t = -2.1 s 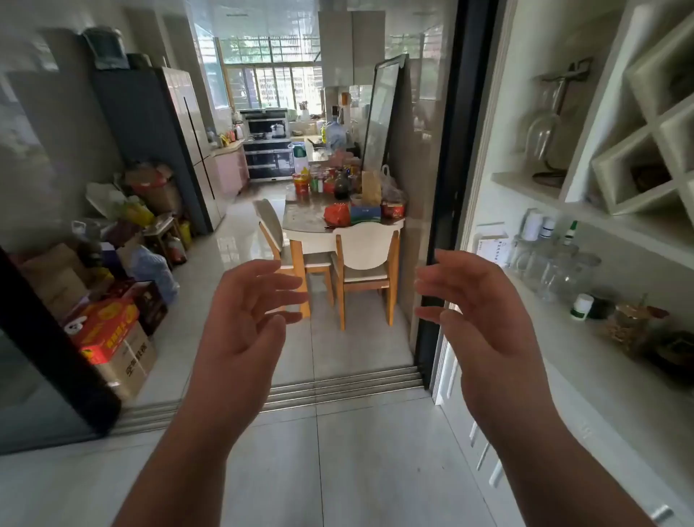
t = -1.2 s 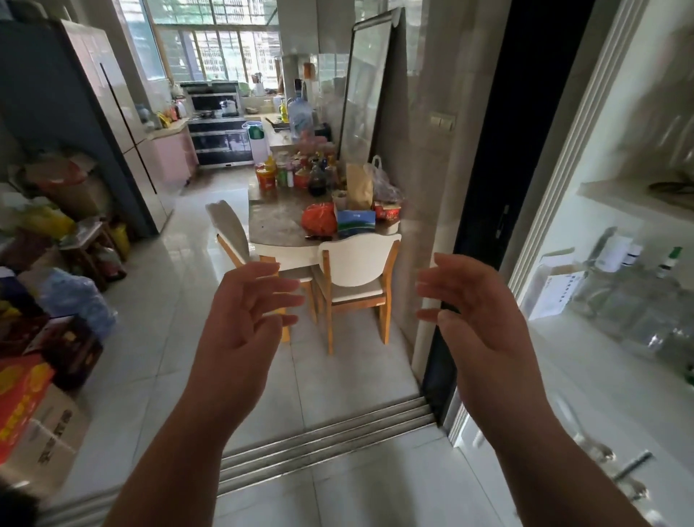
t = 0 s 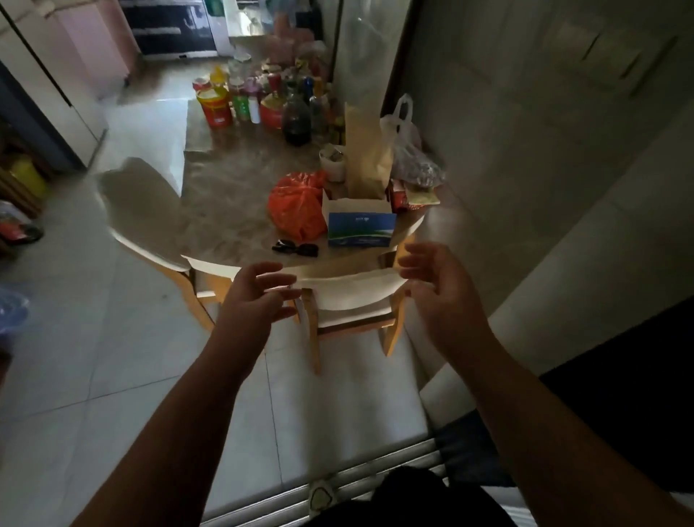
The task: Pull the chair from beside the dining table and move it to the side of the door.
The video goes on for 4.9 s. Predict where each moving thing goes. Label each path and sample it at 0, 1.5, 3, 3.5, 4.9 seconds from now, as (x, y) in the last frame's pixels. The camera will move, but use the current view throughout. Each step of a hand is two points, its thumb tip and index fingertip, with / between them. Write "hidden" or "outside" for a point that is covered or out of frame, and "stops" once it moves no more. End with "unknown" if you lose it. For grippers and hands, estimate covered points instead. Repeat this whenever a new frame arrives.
cream chair with wooden legs: (354, 304) (355, 306) (397, 475) outside outside
left hand: (281, 298)/(282, 269) (341, 278)/(335, 284) outside outside outside
right hand: (415, 286)/(405, 252) (393, 273)/(387, 277) outside outside outside

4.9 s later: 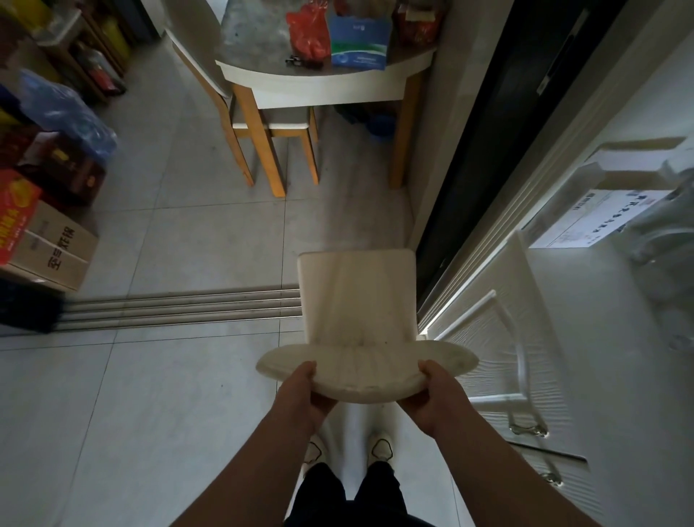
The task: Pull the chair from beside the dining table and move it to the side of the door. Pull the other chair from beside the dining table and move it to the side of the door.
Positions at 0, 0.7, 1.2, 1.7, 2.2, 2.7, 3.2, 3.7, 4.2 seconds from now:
cream chair with wooden legs: (360, 323) (363, 273) stops
left hand: (322, 365)/(319, 367) (184, 262)/(197, 231) outside outside outside outside outside outside outside
right hand: (412, 366)/(410, 362) (423, 231)/(418, 198) (68, 133)/outside outside outside outside outside outside outside

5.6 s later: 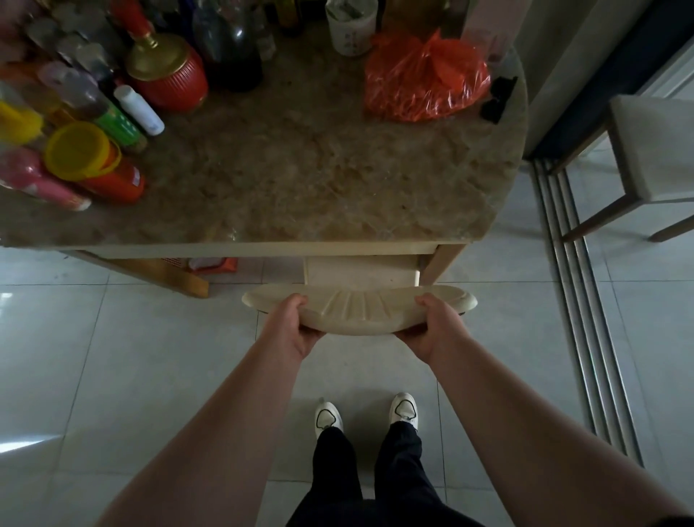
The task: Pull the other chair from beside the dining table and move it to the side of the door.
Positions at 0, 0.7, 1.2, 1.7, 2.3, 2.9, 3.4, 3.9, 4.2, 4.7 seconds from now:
cream chair with wooden legs: (361, 296) (347, 357) (361, 404) (467, 371) (665, 387) outside outside outside outside outside
left hand: (311, 299)/(315, 296) (296, 427)/(296, 431) outside (585, 503)/(566, 505) outside outside outside outside outside outside
right hand: (410, 301)/(423, 300) (412, 369)/(415, 362) (462, 419)/(457, 397) (615, 334)/(591, 327) outside outside outside outside outside outside

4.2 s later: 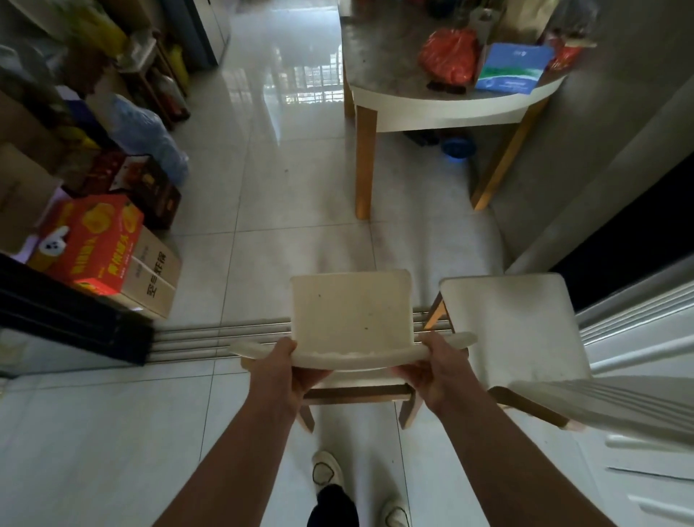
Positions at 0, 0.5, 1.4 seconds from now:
cream chair with wooden legs: (352, 335) (374, 362) (367, 411)
left hand: (301, 343)/(302, 346) (320, 391)/(318, 393) (320, 458)/(317, 445)
right hand: (413, 338)/(416, 341) (432, 378)/(433, 379) (437, 447)/(436, 443)

